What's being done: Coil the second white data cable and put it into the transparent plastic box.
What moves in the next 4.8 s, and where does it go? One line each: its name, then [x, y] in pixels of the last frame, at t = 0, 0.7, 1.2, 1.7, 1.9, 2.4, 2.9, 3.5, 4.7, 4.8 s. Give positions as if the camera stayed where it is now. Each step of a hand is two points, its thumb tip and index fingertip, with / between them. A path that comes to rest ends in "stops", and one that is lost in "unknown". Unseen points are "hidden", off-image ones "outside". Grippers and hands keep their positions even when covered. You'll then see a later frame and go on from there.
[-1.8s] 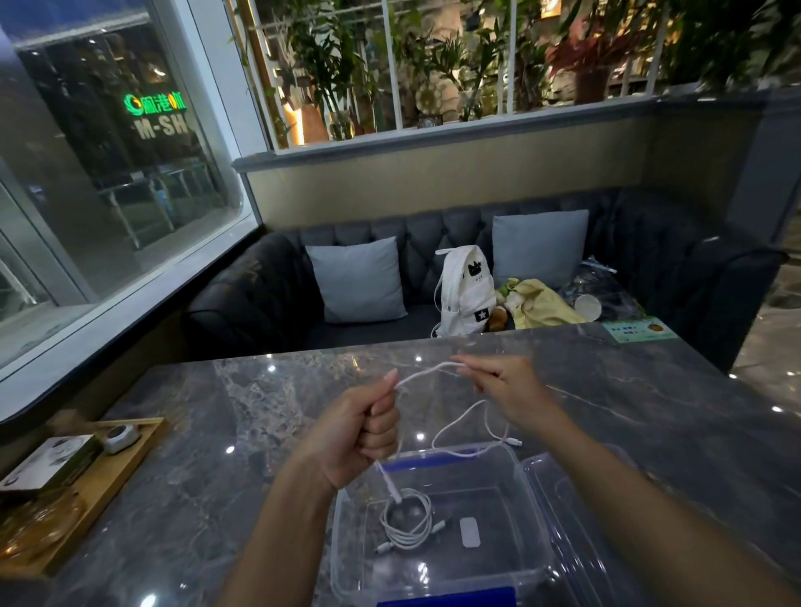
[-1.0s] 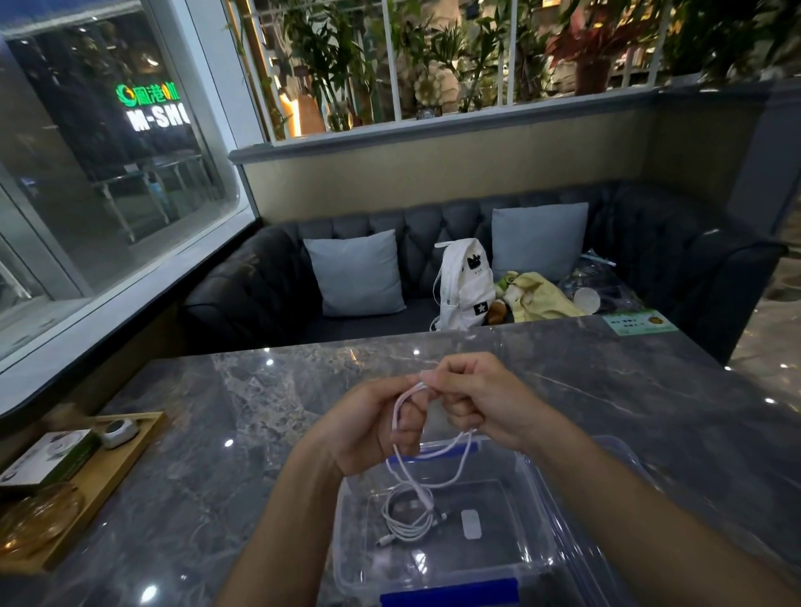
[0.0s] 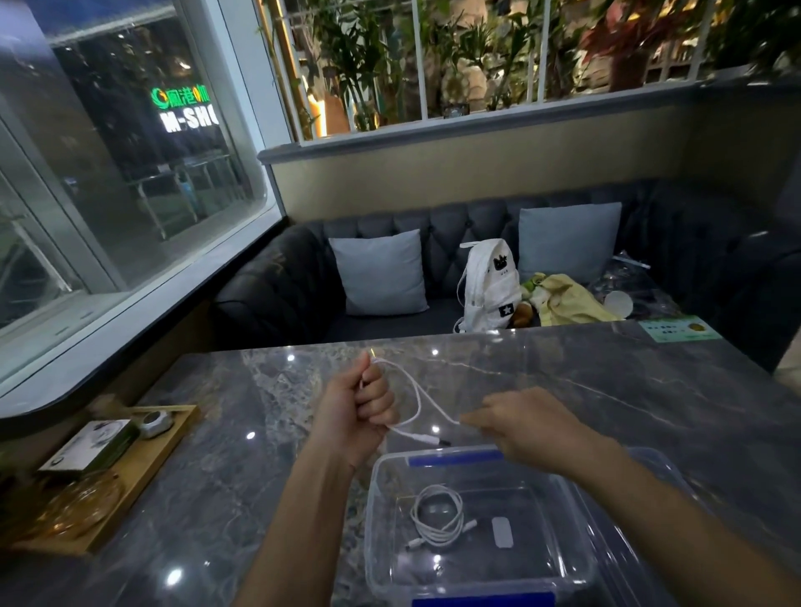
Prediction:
white data cable: [400, 398] [440, 401] [414, 400] [390, 410] [389, 427] [438, 442] [453, 432] [447, 427] [485, 425] [493, 428]
left hand: [373, 351]/[367, 380] [426, 375]/[423, 416] [392, 357]/[365, 391] [356, 351]/[361, 378] [384, 360]/[393, 395] [434, 387]/[441, 426] [437, 367]/[427, 408] [432, 373]/[447, 396] [460, 380]/[472, 396] [470, 380]/[480, 397]
right hand: [485, 418]/[459, 414] [469, 388]/[460, 383] [500, 370]/[480, 353] [467, 460]/[458, 453] [431, 459]/[432, 458] [429, 417]/[438, 407] [453, 402]/[456, 421] [484, 422]/[488, 441] [491, 422]/[497, 396] [495, 430]/[490, 399]

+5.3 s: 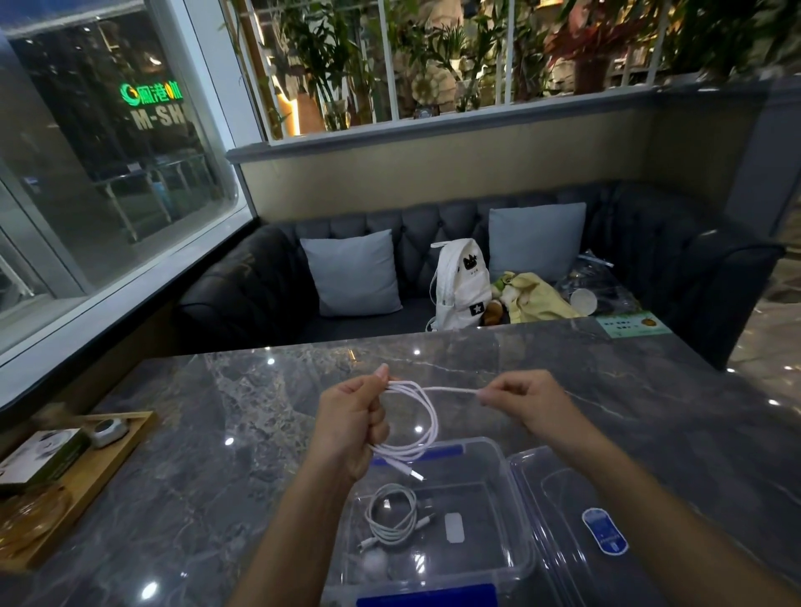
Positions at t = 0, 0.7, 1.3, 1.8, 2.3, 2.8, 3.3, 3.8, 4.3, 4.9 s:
white data cable: [408, 419] [431, 434] [443, 438] [449, 438] [469, 437] [460, 445] [442, 423] [436, 403] [424, 429] [426, 437]
left hand: [385, 370]/[387, 388] [423, 377]/[424, 409] [415, 435]/[412, 443] [435, 429]/[430, 422] [444, 445]/[458, 409] [452, 471]/[454, 465] [421, 457]/[432, 451] [415, 416]/[423, 437] [398, 429]/[410, 452] [403, 443]/[418, 459]
right hand: [476, 392]/[475, 402] [434, 400]/[436, 424] [445, 402]/[446, 428] [452, 402]/[458, 430] [478, 409]/[476, 426] [462, 413]/[468, 437] [476, 410]/[465, 415] [452, 400]/[454, 371] [429, 436]/[423, 427] [446, 406]/[440, 414]

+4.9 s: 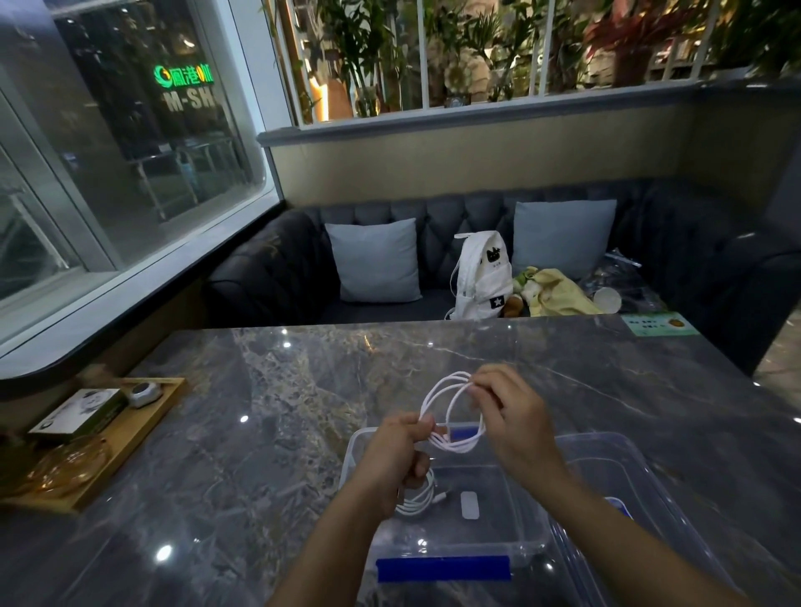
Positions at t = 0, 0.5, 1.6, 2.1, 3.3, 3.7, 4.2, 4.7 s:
white data cable: [452, 412] [458, 418] [429, 460] [426, 435] [370, 401] [375, 407] [371, 408] [381, 440]
left hand: [429, 417]/[443, 432] [432, 420]/[438, 434] [427, 430]/[437, 446] [415, 415]/[423, 434] [360, 416]/[367, 415] [365, 411]/[365, 391] [354, 390]/[365, 381] [365, 399]/[372, 402]
right hand: [474, 383]/[467, 390] [478, 389]/[462, 407] [437, 457]/[435, 441] [427, 402]/[425, 405] [362, 374]/[361, 380] [381, 373]/[380, 380] [378, 377]/[381, 379] [380, 423]/[382, 429]

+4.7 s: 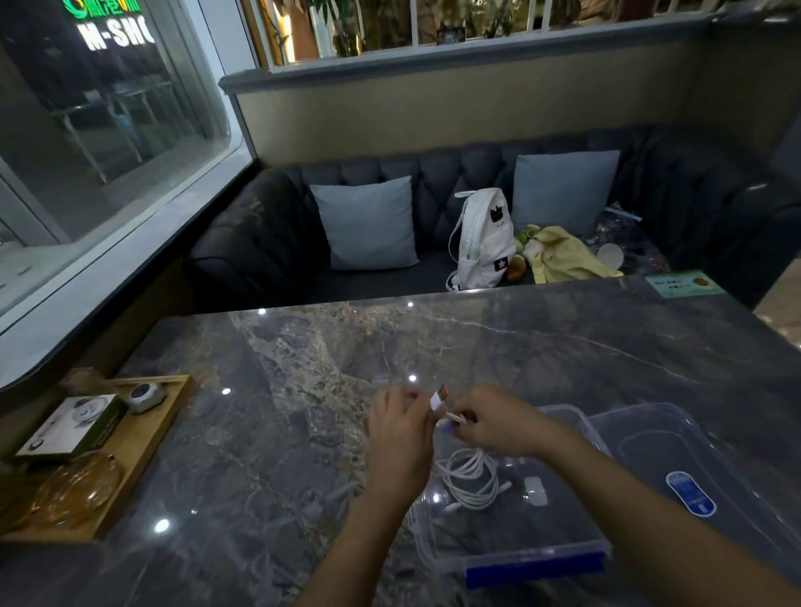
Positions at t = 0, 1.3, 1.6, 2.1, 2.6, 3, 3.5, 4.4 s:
white data cable: [458, 444] [470, 445] [472, 452] [463, 432] [498, 429] [516, 458] [535, 463] [536, 467]
left hand: [438, 403]/[440, 402] [471, 434]/[465, 418] [460, 414]/[474, 417] [484, 437]/[502, 438] [483, 435]/[499, 437] [499, 463]/[509, 465] [520, 478]/[521, 482] [518, 467]/[514, 452]
right hand: [452, 425]/[454, 430] [454, 432]/[451, 398] [458, 432]/[439, 404] [479, 445]/[467, 433] [511, 432]/[523, 458] [529, 455]/[534, 472] [542, 465]/[544, 472] [544, 467]/[546, 466]

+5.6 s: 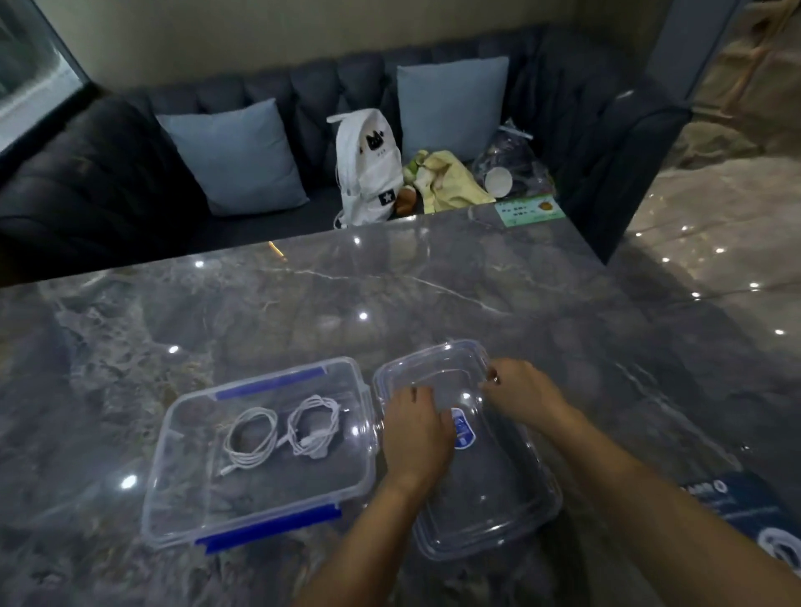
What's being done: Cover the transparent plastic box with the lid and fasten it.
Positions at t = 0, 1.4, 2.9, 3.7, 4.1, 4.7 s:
transparent plastic lid with blue label: [464, 438] [304, 355] [253, 430] [262, 416] [259, 417] [270, 412]
left hand: [440, 406]/[429, 388] [273, 374]/[274, 371] [163, 456]/[183, 469] [192, 451]/[173, 434] [188, 417]/[191, 417] [180, 427]/[185, 421]
right hand: [481, 381]/[484, 381] [394, 312]/[412, 281] [325, 364]/[324, 362] [329, 361]/[325, 373] [332, 361]/[330, 387] [345, 355]/[354, 366]

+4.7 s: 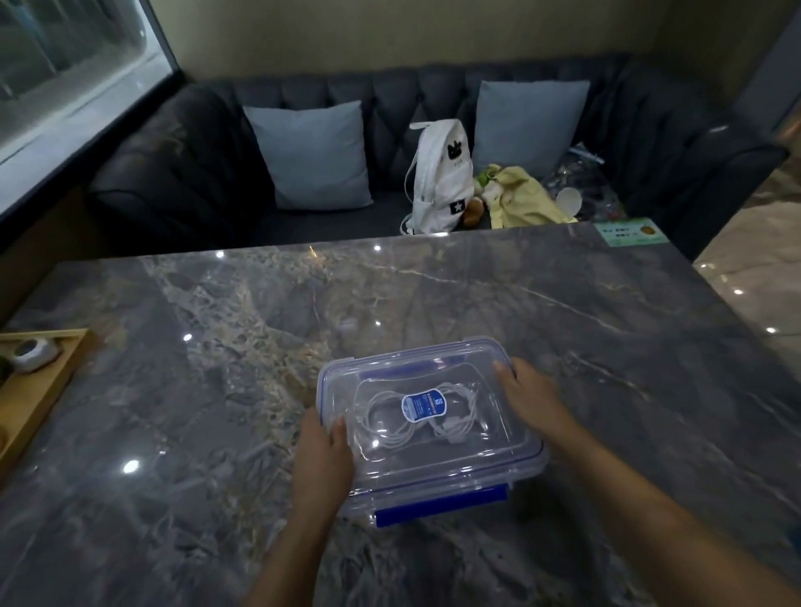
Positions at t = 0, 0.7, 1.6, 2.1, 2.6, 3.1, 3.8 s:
left hand: [338, 413]/[335, 408] [367, 396]/[339, 358] [382, 361]/[370, 367] [417, 382]/[411, 358] [451, 510]/[476, 438] [473, 525]/[478, 446] [463, 507]/[457, 466]
right hand: [496, 359]/[493, 370] [464, 364]/[472, 328] [443, 349]/[454, 360] [420, 367]/[424, 360] [421, 366]/[423, 351] [424, 366]/[425, 355] [425, 367]/[429, 360]

